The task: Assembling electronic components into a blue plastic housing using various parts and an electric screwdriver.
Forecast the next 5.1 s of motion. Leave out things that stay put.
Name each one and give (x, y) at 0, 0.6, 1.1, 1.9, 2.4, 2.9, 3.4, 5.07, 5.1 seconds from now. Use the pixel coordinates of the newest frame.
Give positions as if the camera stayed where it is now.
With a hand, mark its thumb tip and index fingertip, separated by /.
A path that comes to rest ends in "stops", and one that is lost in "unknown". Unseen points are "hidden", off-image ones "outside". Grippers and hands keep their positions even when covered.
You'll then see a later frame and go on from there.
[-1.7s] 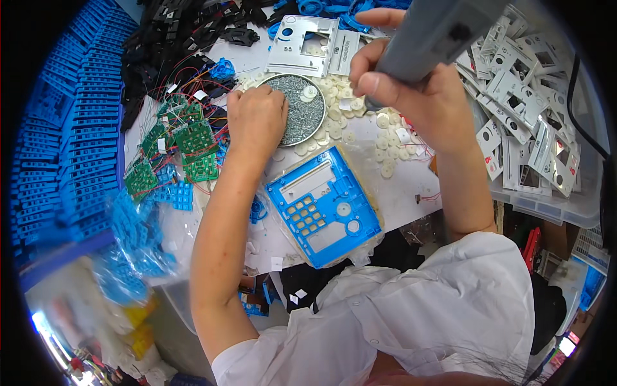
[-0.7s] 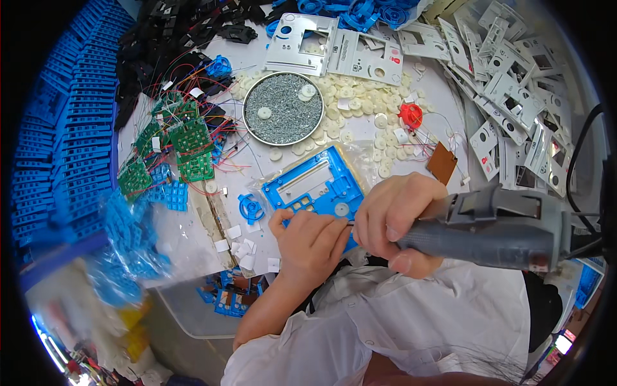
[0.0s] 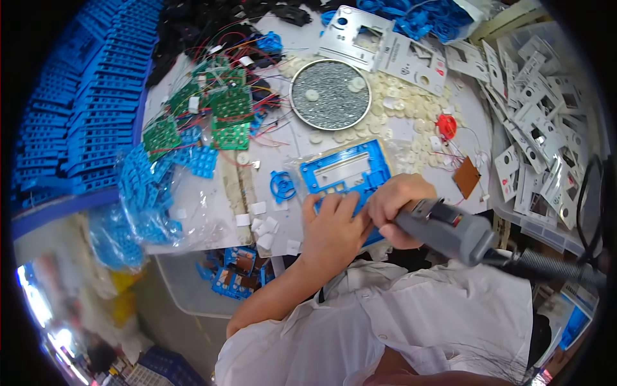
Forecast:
grey electric screwdriver: (439, 229) (513, 151) (517, 82) (544, 142) stops
blue button keypad: (202, 161) (202, 161) (201, 164) (350, 238) (321, 208) (334, 205) stops
left hand: (363, 230)/(362, 213) (241, 202)/(237, 197) (212, 171)/(200, 163) (333, 243)/(333, 215) (306, 200)/(303, 191) (290, 223)/(288, 213) (316, 235)/(320, 226) (228, 142)/(211, 138) (228, 142)/(212, 138)
right hand: (374, 228)/(387, 212) (441, 154)/(453, 116) (480, 83)/(510, 45) (353, 249)/(337, 200) (331, 218)/(310, 191) (340, 196)/(327, 186) (342, 200)/(338, 188) (382, 232)/(377, 200) (382, 231)/(376, 201)

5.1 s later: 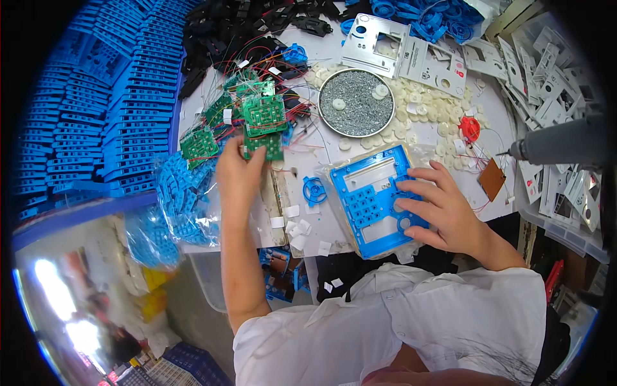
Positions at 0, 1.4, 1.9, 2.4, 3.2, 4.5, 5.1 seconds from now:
brown-backed green circuit board with wires: (262, 148) (335, 221) (304, 214) (310, 214) (343, 211) (368, 205) (366, 205)
small copper contact piece: hidden (419, 186) (386, 206) hidden hidden (383, 246) (383, 246)
left hand: (264, 148)/(248, 144) (324, 235)/(326, 215) (300, 223)/(299, 202) (296, 224)/(303, 191) (325, 220)/(333, 207) (349, 263)/(349, 234) (348, 241)/(355, 224)
right hand: (409, 234)/(404, 205) (350, 232)/(322, 184) (383, 192)/(372, 186) (357, 239)/(340, 207) (374, 218)/(362, 215) (387, 203)/(396, 201) (386, 203)/(395, 200)

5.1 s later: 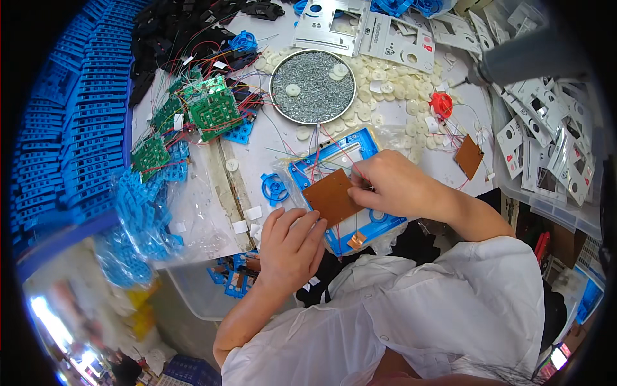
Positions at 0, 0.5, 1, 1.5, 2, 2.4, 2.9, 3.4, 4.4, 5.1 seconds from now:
grey electric screwdriver: (528, 56) (528, 56) (528, 56) (528, 56) (528, 56) (516, 60) (527, 138) (519, 191) (495, 169) (445, 223)
left hand: (318, 239)/(323, 220) (311, 242)/(322, 221) (319, 241)/(330, 219) (320, 240)/(331, 217) (326, 204)/(332, 187) (315, 83)/(310, 83) (358, 167)/(359, 161) (365, 198)/(364, 192) (306, 74)/(300, 76) (333, 221)/(333, 216)
right hand: (355, 193)/(364, 189) (352, 196)/(362, 189) (376, 206)/(382, 201) (370, 226)/(360, 194) (539, 212)/(587, 183) (494, 45)/(497, 2) (449, 156)/(458, 94) (443, 253)/(458, 185) (400, 203)/(421, 155) (348, 252)/(358, 233)

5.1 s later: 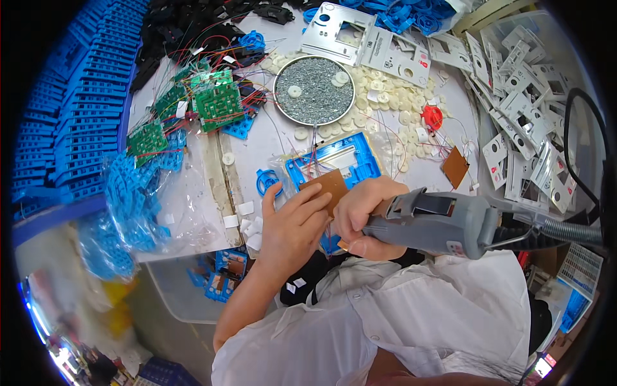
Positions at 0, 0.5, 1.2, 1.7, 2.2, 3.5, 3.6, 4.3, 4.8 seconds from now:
grey electric screwdriver: (434, 224) (413, 253) (461, 221) (472, 208) (421, 193) (398, 192) (391, 205) (499, 100) (505, 52)
left hand: (325, 221)/(324, 216) (326, 218)/(326, 214) (336, 219)/(336, 214) (318, 214)/(313, 217) (329, 217)/(328, 211) (329, 229)/(320, 220) (329, 228)/(319, 220) (331, 265)/(318, 260) (284, 250)/(282, 244)
right hand: (343, 245)/(355, 226) (329, 251)/(345, 240) (374, 261)/(375, 232) (374, 235)/(383, 202) (333, 203)/(351, 189) (302, 217)/(310, 200) (295, 219)/(308, 206) (400, 150)/(418, 58) (358, 243)/(351, 231)

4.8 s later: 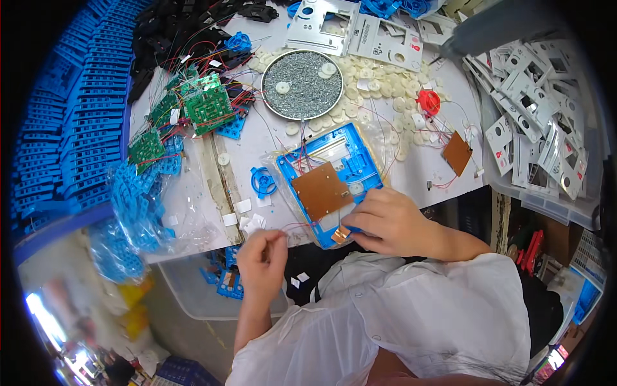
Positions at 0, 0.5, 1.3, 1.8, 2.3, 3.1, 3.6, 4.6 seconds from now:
left hand: (284, 244)/(282, 239) (328, 256)/(326, 250) (322, 245)/(319, 242) (335, 233)/(340, 234) (330, 235)/(337, 239) (324, 237)/(333, 240) (326, 236)/(331, 240) (331, 237)/(328, 240)
right hand: (356, 235)/(347, 224) (351, 237)/(339, 231) (348, 222)/(347, 216) (347, 223)/(344, 217) (349, 240)/(340, 232) (346, 239)/(336, 231) stops

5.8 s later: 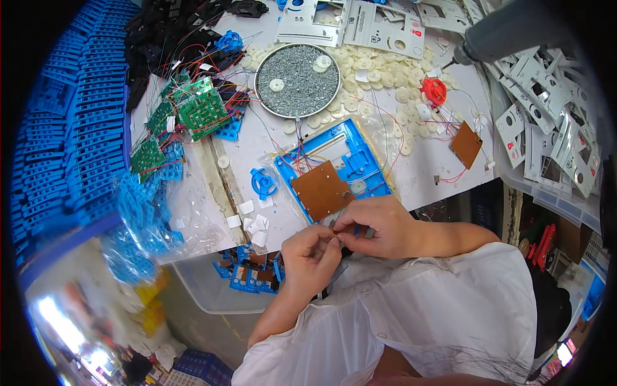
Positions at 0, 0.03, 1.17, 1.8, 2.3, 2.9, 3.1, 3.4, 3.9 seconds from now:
left hand: (336, 238)/(334, 240) (336, 238)/(334, 240) (340, 231)/(337, 224) (331, 227)/(327, 220) (326, 228)/(326, 224) (336, 239)/(327, 228) (329, 232)/(328, 227) (325, 232)/(330, 224) (325, 239)/(332, 230)
right hand: (341, 241)/(339, 229) (341, 242)/(339, 229) (349, 234)/(351, 227) (357, 228)/(360, 219) (350, 232)/(353, 222) (345, 234)/(346, 228) (345, 232)/(346, 226) (348, 227)/(347, 221) (357, 226)/(352, 218)

